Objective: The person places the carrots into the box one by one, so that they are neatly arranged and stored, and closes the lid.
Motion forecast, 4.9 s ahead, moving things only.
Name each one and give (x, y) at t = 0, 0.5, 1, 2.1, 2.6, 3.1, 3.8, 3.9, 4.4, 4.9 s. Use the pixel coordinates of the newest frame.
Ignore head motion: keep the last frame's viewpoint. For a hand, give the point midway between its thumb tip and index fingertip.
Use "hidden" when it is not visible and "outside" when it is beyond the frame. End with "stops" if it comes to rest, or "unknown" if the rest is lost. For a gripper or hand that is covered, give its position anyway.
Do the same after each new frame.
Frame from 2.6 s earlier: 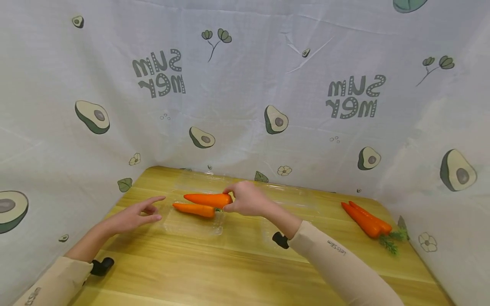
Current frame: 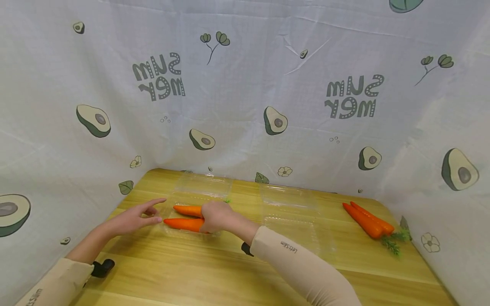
left hand: (171, 210) (171, 210) (176, 202) (233, 224) (256, 240) (267, 241) (274, 232) (274, 232) (279, 229) (279, 227)
right hand: (200, 221) (205, 224) (216, 216) (254, 203) (270, 203) (285, 206) (304, 210) (306, 210) (320, 211) (336, 211)

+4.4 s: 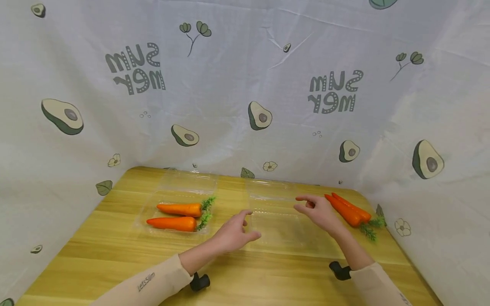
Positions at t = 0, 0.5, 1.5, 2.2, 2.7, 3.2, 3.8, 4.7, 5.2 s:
orange carrot with green leaves: (345, 212) (345, 212) (345, 212) (345, 212) (342, 211) (343, 213) (342, 214) (339, 209) (333, 205)
right hand: (305, 204) (320, 204) (349, 205) (361, 209) (365, 214) (367, 220) (366, 221) (364, 216) (359, 212)

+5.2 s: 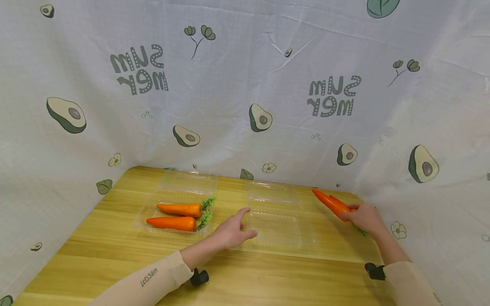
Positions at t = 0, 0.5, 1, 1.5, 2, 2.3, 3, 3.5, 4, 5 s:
orange carrot with green leaves: (332, 206) (323, 201) (314, 200) (302, 201) (291, 205) (285, 208) (276, 212) (273, 215) stops
right hand: (356, 213) (346, 209) (336, 207) (325, 208) (313, 210) (307, 211) (297, 215) stops

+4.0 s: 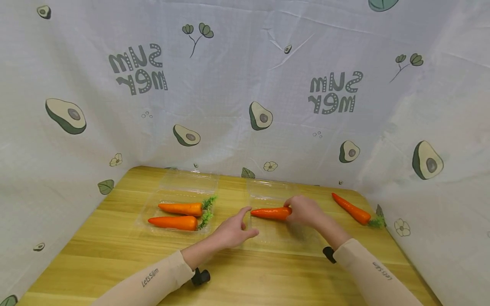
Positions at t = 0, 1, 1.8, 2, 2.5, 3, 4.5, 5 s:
right hand: (296, 216) (296, 214) (317, 200) (324, 198) (339, 197) (348, 200) (373, 212) (375, 216)

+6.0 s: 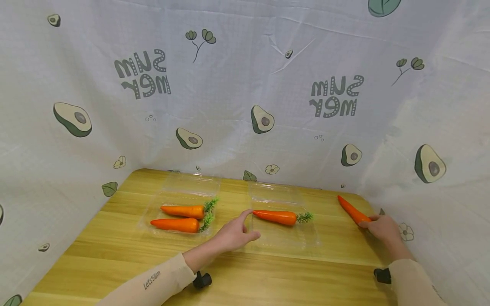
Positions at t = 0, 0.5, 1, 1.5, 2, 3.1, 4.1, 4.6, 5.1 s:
orange carrot with green leaves: (354, 212) (354, 213) (352, 211) (345, 204) (339, 199) (325, 198) (306, 206) (297, 212) (288, 220)
right hand: (378, 224) (377, 225) (375, 221) (368, 215) (362, 209) (348, 206) (331, 210) (321, 216) (312, 222)

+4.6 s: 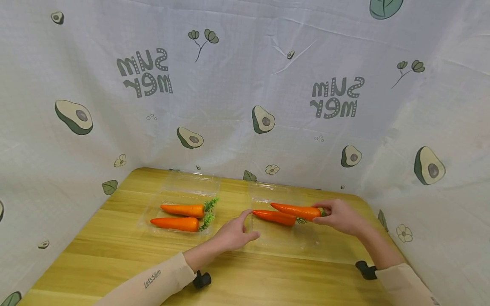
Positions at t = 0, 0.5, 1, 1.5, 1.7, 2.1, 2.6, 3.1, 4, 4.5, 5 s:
orange carrot with green leaves: (298, 212) (289, 219) (283, 222) (278, 228) (277, 230) (277, 231) (277, 232) (278, 234) (273, 233) stops
left hand: (265, 223) (265, 223) (265, 223) (266, 223) (266, 223) (266, 223) (266, 223) (266, 223) (239, 199) (207, 183) (184, 174)
right hand: (321, 216) (312, 222) (306, 226) (301, 231) (301, 234) (303, 238) (301, 238) (298, 231) (271, 205) (254, 197) (241, 191)

